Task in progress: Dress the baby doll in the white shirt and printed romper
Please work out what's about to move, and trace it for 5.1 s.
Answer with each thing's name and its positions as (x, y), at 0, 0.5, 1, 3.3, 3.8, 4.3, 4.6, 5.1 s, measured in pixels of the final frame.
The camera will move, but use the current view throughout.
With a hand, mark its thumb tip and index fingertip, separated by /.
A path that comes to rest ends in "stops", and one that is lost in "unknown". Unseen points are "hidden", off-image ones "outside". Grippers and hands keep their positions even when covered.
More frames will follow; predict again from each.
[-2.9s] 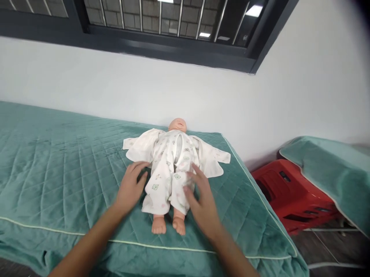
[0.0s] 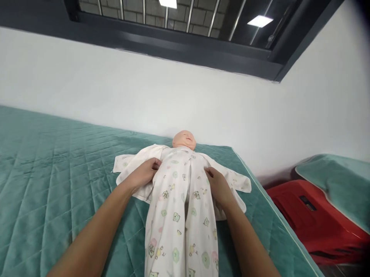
baby doll: (182, 181) (183, 183) (180, 183) (180, 184) (181, 185) (182, 185) (182, 186) (182, 196)
printed romper: (182, 208) (184, 212) (178, 213) (179, 215) (181, 215) (182, 213) (182, 216) (179, 229)
right hand: (203, 172)/(200, 173) (201, 178)/(195, 171) (198, 182)/(192, 168) (195, 178)/(192, 173) (195, 176)/(191, 172) (199, 173)/(193, 166) (199, 173)/(193, 165) (201, 217)/(195, 200)

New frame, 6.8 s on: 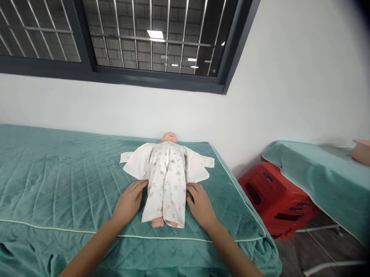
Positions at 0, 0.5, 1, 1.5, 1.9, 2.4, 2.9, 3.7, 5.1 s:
white baby shirt: (168, 159) (168, 159) (168, 159) (168, 159) (168, 159) (170, 163) (171, 163) (171, 168) (172, 174)
left hand: (141, 190)/(150, 183) (147, 219)/(152, 210) (146, 226)/(152, 221) (136, 182)/(142, 176) (137, 178)/(140, 178) (130, 172)/(132, 171) (131, 164)/(128, 162) (131, 161)/(130, 163) (169, 141)/(169, 145)
right hand: (189, 193)/(183, 189) (171, 224)/(160, 213) (168, 226)/(158, 223) (190, 188)/(182, 184) (187, 185)/(184, 185) (203, 171)/(205, 171) (193, 154)/(194, 157) (154, 146)/(150, 141) (172, 142)/(175, 145)

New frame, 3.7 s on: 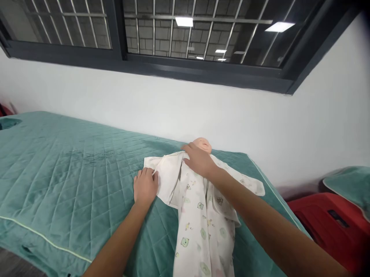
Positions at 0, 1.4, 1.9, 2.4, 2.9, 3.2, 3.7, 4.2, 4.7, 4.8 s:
white baby shirt: (198, 183) (205, 185) stops
left hand: (156, 173)/(154, 175) (204, 155)/(204, 160) (206, 153)/(207, 156) (205, 154)/(206, 156) (204, 157)/(204, 158) (208, 154)/(207, 157) (202, 158)/(209, 155) (203, 157)/(208, 158) (201, 156)/(207, 158) (200, 156)/(206, 159)
right hand: (186, 160)/(182, 153) (209, 158)/(213, 162) (212, 155)/(210, 159) (210, 156)/(206, 157) (205, 159)/(206, 157) (204, 161)/(206, 159) (207, 160)/(207, 158) (213, 159)/(208, 161) (212, 159)/(206, 157) (212, 159)/(206, 157)

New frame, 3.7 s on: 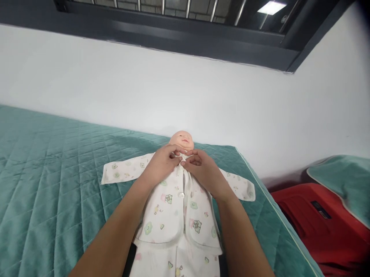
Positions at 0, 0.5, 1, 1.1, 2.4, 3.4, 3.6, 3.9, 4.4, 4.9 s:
left hand: (179, 158)/(188, 153) (180, 156)/(186, 158) (177, 155)/(185, 158) (176, 155)/(185, 158) (186, 167)/(186, 172) (186, 167)/(185, 171) (185, 168)/(185, 171) (185, 170)/(186, 172) (187, 171)/(186, 169) (190, 171)/(188, 168)
right hand: (184, 161)/(186, 157) (194, 159)/(186, 162) (193, 158)/(185, 156) (192, 158)/(186, 156) (192, 172)/(193, 178) (192, 167)/(191, 172) (192, 168)/(189, 172) (192, 170)/(189, 172) (188, 173)/(189, 173) (188, 175)/(186, 170)

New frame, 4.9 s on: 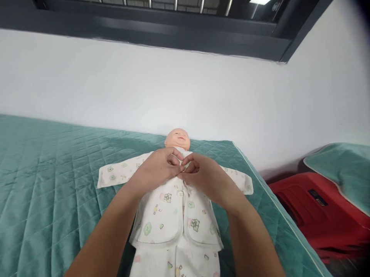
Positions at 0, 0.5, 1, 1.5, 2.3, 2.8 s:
left hand: (186, 169)/(183, 166) (178, 172)/(182, 168) (183, 201)/(182, 199) (177, 200)/(176, 205) (179, 200)/(178, 199) (178, 200)/(178, 198)
right hand: (184, 173)/(183, 168) (194, 171)/(190, 176) (184, 200)/(195, 208) (183, 209)/(193, 208) (186, 195)/(186, 197) (182, 202)/(182, 197)

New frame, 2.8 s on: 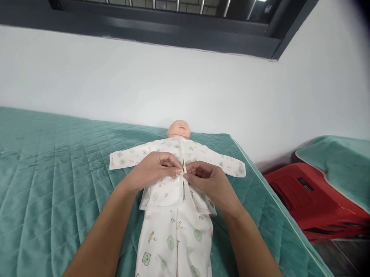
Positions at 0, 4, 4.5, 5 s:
left hand: (181, 171)/(181, 171) (132, 178)/(137, 175) (133, 178)/(137, 175) (127, 170)/(126, 157)

